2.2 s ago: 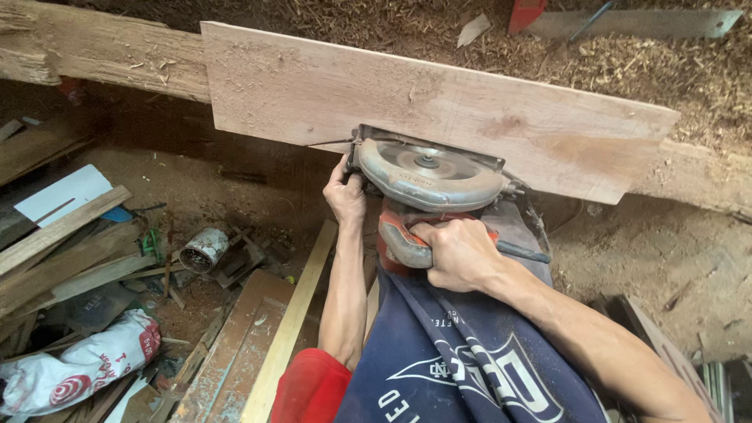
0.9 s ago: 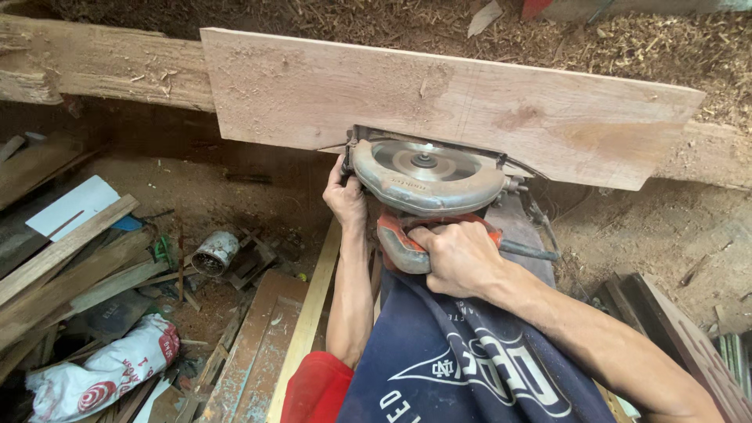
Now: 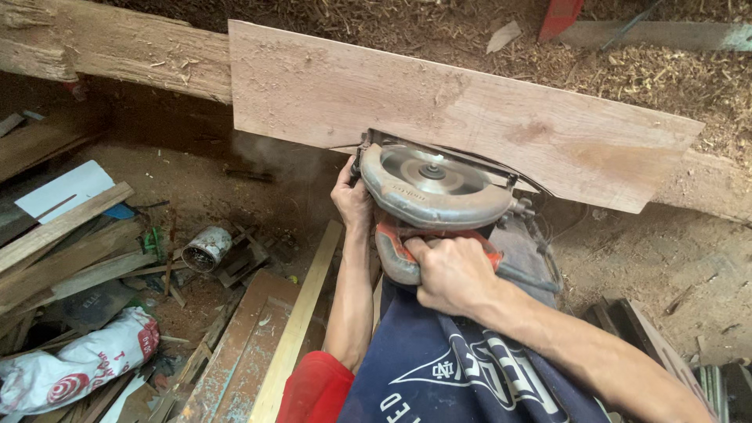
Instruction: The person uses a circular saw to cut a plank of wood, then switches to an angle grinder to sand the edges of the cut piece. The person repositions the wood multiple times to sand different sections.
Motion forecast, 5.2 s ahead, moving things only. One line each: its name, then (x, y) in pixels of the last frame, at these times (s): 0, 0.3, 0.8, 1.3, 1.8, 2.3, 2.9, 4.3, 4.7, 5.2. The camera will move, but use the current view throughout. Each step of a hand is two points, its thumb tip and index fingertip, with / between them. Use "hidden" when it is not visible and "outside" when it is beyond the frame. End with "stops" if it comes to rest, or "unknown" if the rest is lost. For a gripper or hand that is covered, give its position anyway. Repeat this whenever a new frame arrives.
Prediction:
left hand: (366, 170)/(357, 154) (366, 170)/(356, 153) (367, 174)/(355, 154) (364, 178)/(352, 157) (366, 180)/(356, 158) (371, 174)/(358, 159) (364, 184)/(355, 159) (374, 178)/(361, 160) (370, 187)/(356, 159) (369, 189)/(356, 162)
right hand: (431, 282)/(415, 246) (425, 282)/(413, 250) (445, 273)/(421, 237) (455, 269)/(429, 239) (447, 279)/(425, 244) (437, 286)/(417, 248) (452, 278)/(426, 242) (437, 290)/(419, 255) (457, 276)/(429, 242) (462, 275)/(433, 242)

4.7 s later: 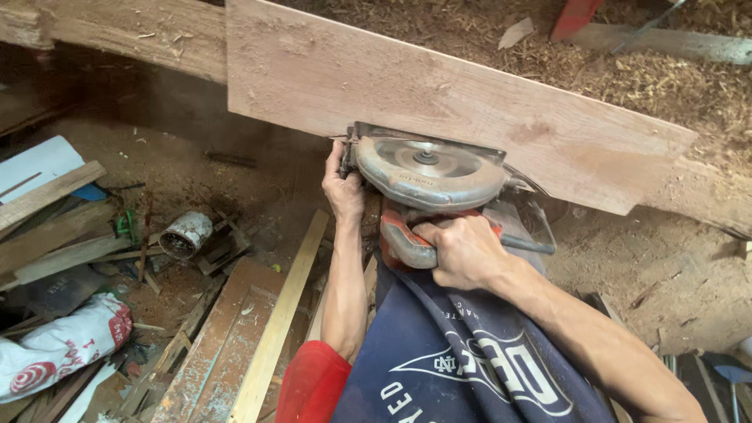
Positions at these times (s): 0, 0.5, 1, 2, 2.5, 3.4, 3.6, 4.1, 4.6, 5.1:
right hand: (441, 263)/(414, 229) (445, 263)/(418, 228) (426, 279)/(407, 243) (447, 262)/(420, 229) (423, 283)/(410, 249) (451, 261)/(421, 228) (451, 257)/(422, 229) (431, 277)/(413, 246) (441, 273)/(412, 238) (453, 259)/(422, 234)

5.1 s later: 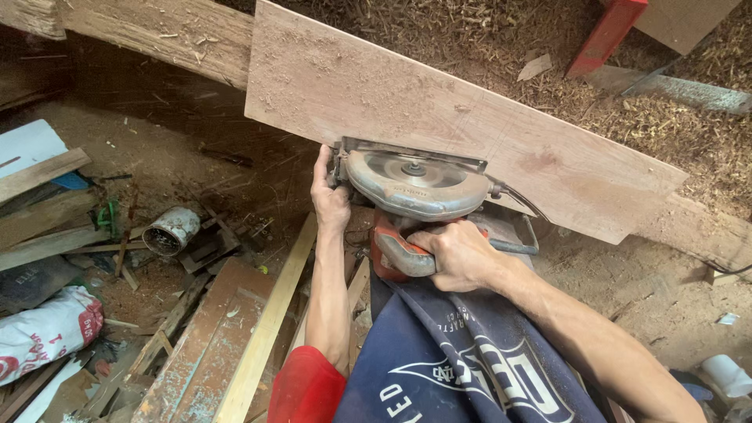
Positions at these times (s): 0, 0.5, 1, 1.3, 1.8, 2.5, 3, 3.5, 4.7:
left hand: (345, 186)/(327, 144) (345, 186)/(329, 143) (358, 175)/(335, 145) (357, 174)/(338, 145) (349, 180)/(332, 148) (359, 175)/(332, 146) (362, 175)/(335, 144) (353, 183)/(331, 144) (348, 187)/(334, 146)
right hand: (440, 266)/(410, 239) (445, 260)/(416, 234) (426, 289)/(403, 249) (427, 289)/(409, 255) (445, 272)/(415, 244) (430, 284)/(406, 248) (429, 288)/(412, 254) (441, 273)/(411, 243) (431, 281)/(406, 248)

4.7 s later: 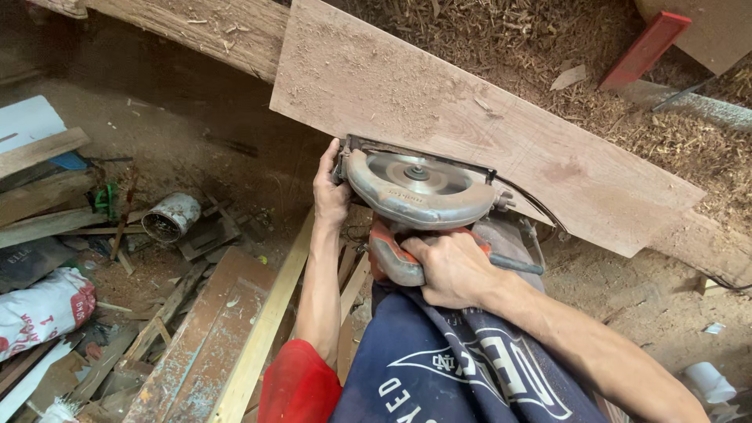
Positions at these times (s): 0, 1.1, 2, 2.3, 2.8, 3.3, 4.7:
circular saw with orange body: (416, 202) (409, 193) (432, 196) (530, 191) (662, 174) (671, 177) (575, 196)
curved wooden offcut: hidden hidden hidden hidden (439, 105) (451, 118) outside
left hand: (350, 181)/(338, 139) (345, 176)/(330, 135) (357, 183)/(330, 163) (420, 179)/(398, 156) (464, 99)/(463, 112) (483, 114)/(468, 114) outside
right hand: (428, 279)/(406, 245) (447, 261)/(410, 236) (487, 264)/(454, 240) (578, 286)/(563, 258) (660, 250)/(668, 211) (668, 247)/(668, 211) (557, 243)/(559, 214)

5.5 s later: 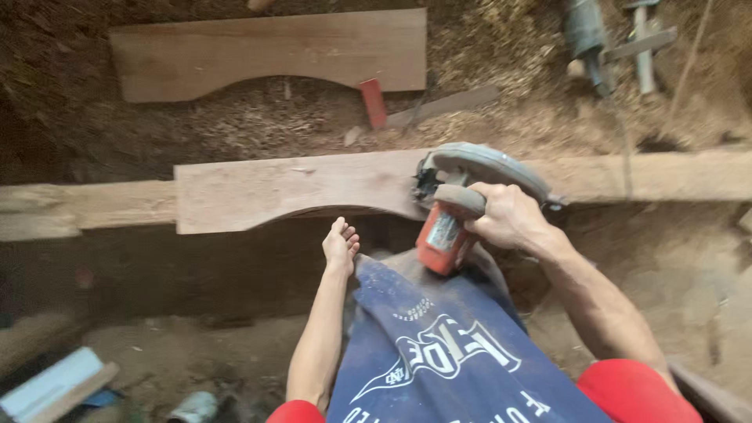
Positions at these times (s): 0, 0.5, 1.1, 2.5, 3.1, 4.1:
circular saw with orange body: (470, 197) (514, 108) (478, 101) (513, 73) stops
wide pale wooden plank: (335, 182) (325, 182) (338, 274) (338, 227) (326, 207) (369, 213)
curved wooden offcut: (297, 23) (297, 23) (297, 23) (297, 23) outside hidden
left hand: (340, 217)/(348, 222) (419, 193)/(401, 217) (412, 313)/(390, 321) (286, 246)/(278, 227) (332, 223)/(329, 213) (387, 220)/(386, 205)
right hand: (469, 227)/(466, 202) (517, 125)/(516, 109) (484, 134)/(476, 116) (397, 220)/(389, 210) outside (453, 141)/(442, 126)

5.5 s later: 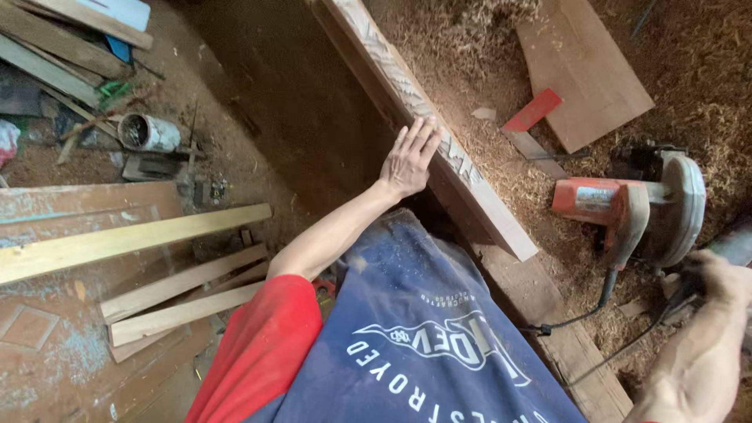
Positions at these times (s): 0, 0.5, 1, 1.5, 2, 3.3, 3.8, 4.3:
wide pale wooden plank: (411, 106) (409, 92) (574, 216) (574, 216) (574, 216) (570, 237) (585, 253) (582, 255)
grey and red angle grinder: (726, 256) (683, 359) outside (532, 362) (550, 332) (538, 287) (558, 326) (558, 325)
left hand: (421, 161)/(439, 127) (450, 171)/(468, 159) (426, 382)/(468, 361) (458, 346)/(500, 318) (479, 317)/(515, 294) (492, 109)/(496, 108) (492, 111)/(495, 113) (486, 105)/(488, 105)
right hand: (745, 257)/outside (672, 383)/(668, 345) (465, 405)/(510, 398) (529, 389)/(541, 363) (552, 362)/(564, 332) (537, 268)/(558, 287) (559, 307)/(580, 330) (562, 306)/(582, 329)

